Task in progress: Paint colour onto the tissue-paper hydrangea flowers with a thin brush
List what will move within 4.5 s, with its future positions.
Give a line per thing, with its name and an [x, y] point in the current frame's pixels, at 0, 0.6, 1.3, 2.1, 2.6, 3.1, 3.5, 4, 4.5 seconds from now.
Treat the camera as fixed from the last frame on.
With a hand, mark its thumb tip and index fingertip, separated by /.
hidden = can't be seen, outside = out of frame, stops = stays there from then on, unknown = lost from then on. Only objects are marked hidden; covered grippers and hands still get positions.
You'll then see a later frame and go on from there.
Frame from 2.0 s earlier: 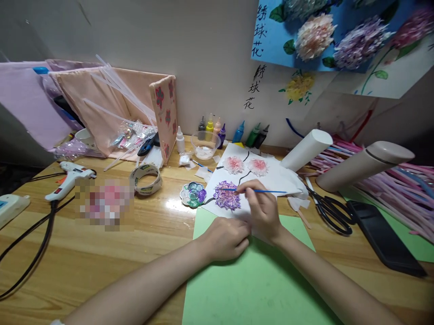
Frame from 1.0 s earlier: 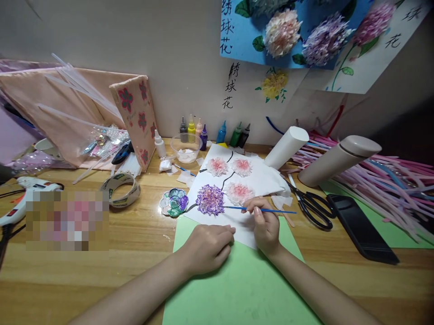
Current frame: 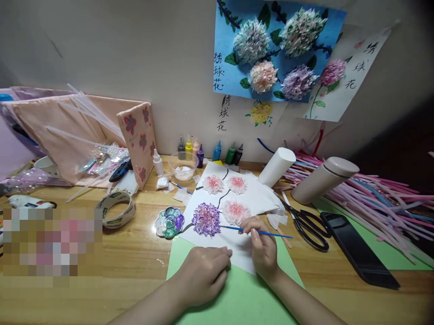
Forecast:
thin blue paintbrush: [255, 231] [208, 226] hidden hidden [245, 203] [242, 200] [238, 207] [236, 210] [240, 206]
left hand: [222, 269]/[229, 272] [224, 270]/[224, 271] [225, 272]/[231, 271] [227, 284]/[241, 280] [227, 300]/[243, 296] [237, 295]/[248, 280] stops
right hand: [251, 228]/[242, 233] [207, 225]/[199, 230] unknown

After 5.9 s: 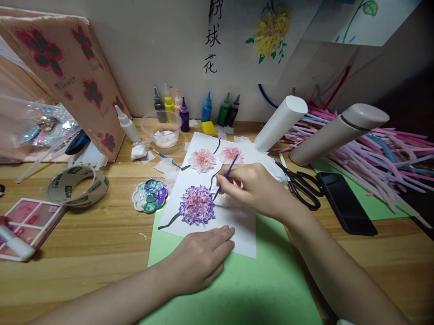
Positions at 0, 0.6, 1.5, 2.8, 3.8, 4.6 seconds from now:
thin blue paintbrush: [226, 177] [235, 173] [185, 205] [232, 169] [224, 174] [218, 182]
left hand: [220, 258]/[233, 246] [222, 258]/[234, 247] [225, 262]/[226, 256] [223, 262]/[233, 249] stops
right hand: [216, 178]/[225, 194] [218, 176]/[215, 189] [180, 210]/[170, 202] [219, 167]/[220, 185] [214, 171]/[218, 188] [209, 181]/[213, 192]

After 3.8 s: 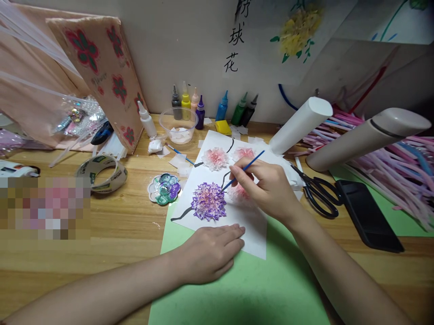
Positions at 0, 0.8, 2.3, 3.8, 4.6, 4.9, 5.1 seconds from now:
thin blue paintbrush: [242, 172] [236, 179] [181, 172] [208, 161] [273, 168] [313, 223] [317, 240]
left hand: [233, 257]/[243, 246] [233, 257]/[242, 246] [240, 261]/[237, 252] [236, 256]/[238, 247] [235, 258]/[239, 247] [235, 265]/[226, 270] [225, 257]/[219, 272]
right hand: [232, 167]/[234, 185] [227, 177]/[229, 188] [171, 172]/[172, 181] [193, 165]/[197, 177] [273, 169]/[253, 171] [333, 228]/[309, 226] [343, 241]/[318, 240]

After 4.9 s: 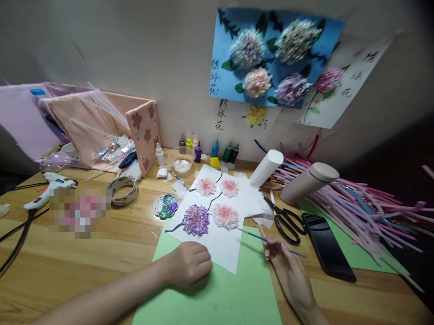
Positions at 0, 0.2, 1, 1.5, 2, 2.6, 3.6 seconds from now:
thin blue paintbrush: [271, 242] [273, 255] [273, 254] [281, 263] [216, 263] [147, 252] [148, 257]
roll of tape: [123, 191] [123, 191] [123, 191] [123, 191] [123, 191] [120, 191] [51, 188]
left hand: [210, 268]/[204, 274] [202, 256]/[197, 268] [164, 221]/[152, 206] [155, 200]/[154, 191] [140, 205]/[142, 197] [126, 204]/[129, 206] [35, 190]/[34, 193]
right hand: [282, 245]/[270, 244] [289, 256]/[275, 256] [288, 255]/[276, 252] [295, 263]/[285, 262] [209, 255]/[197, 250] [145, 255]/[136, 244] [149, 265]/[138, 257]

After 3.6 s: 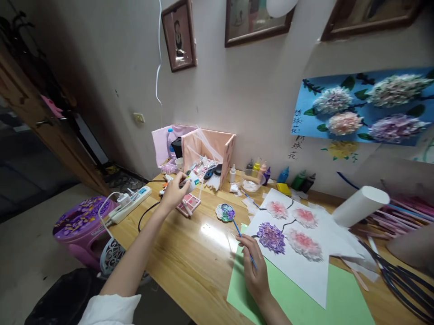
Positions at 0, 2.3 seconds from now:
thin blue paintbrush: [244, 244] [186, 153]
roll of tape: [188, 181] [177, 158]
left hand: [189, 181]/[187, 182] [176, 148]/[176, 148]
right hand: [246, 249]/[236, 241] [180, 166]/[177, 164]

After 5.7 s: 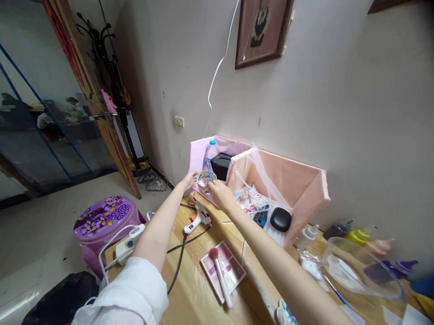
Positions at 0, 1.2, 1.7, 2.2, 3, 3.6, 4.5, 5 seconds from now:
thin blue paintbrush: [210, 172] [199, 169] [207, 169] [203, 169] [212, 171] outside hidden hidden
right hand: [210, 189]/[208, 190] [204, 189]/[198, 188] [210, 188]/[206, 189] [209, 188]/[205, 190] [218, 193]/[216, 195] unknown

